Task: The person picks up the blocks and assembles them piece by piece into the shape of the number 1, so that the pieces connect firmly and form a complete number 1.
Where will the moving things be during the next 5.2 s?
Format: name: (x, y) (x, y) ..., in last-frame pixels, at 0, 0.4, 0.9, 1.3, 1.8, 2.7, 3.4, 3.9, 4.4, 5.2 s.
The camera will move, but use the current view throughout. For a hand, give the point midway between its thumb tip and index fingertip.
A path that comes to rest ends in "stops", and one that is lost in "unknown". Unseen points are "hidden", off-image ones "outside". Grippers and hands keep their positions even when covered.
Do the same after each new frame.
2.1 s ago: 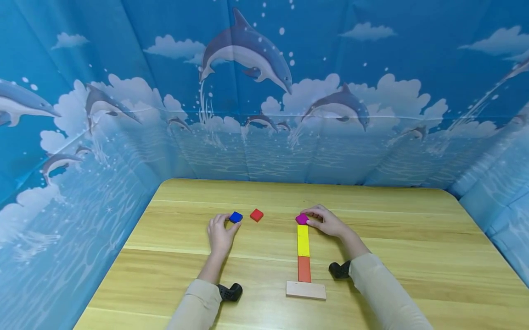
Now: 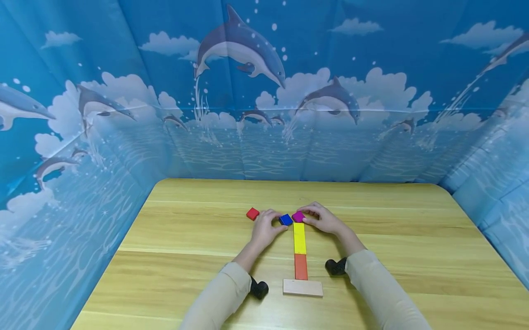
left hand: (294, 221) (296, 222) (297, 222) (297, 222) (297, 222) (296, 219) (279, 210) (266, 211) (261, 213) (261, 213)

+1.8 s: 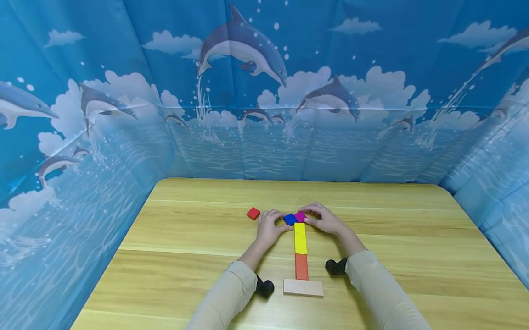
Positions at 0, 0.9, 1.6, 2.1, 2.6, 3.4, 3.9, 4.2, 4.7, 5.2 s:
red square block: (254, 214) (254, 214) (254, 214) (254, 214) (254, 214) (254, 214) (254, 211) (254, 212) (262, 213) (276, 218)
left hand: (298, 221) (297, 218) (280, 208) (267, 210) (262, 212) (262, 213) (262, 212) (262, 213) (270, 215) (283, 220)

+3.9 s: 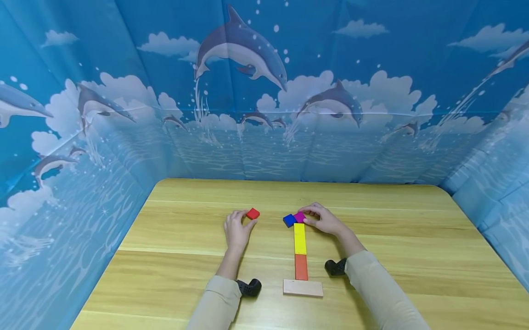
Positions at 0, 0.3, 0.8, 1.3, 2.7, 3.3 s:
red square block: (253, 214) (253, 215) (262, 216) (276, 222) (282, 227) (282, 228)
left hand: (261, 215) (262, 216) (269, 218) (283, 224) (289, 230) (289, 229)

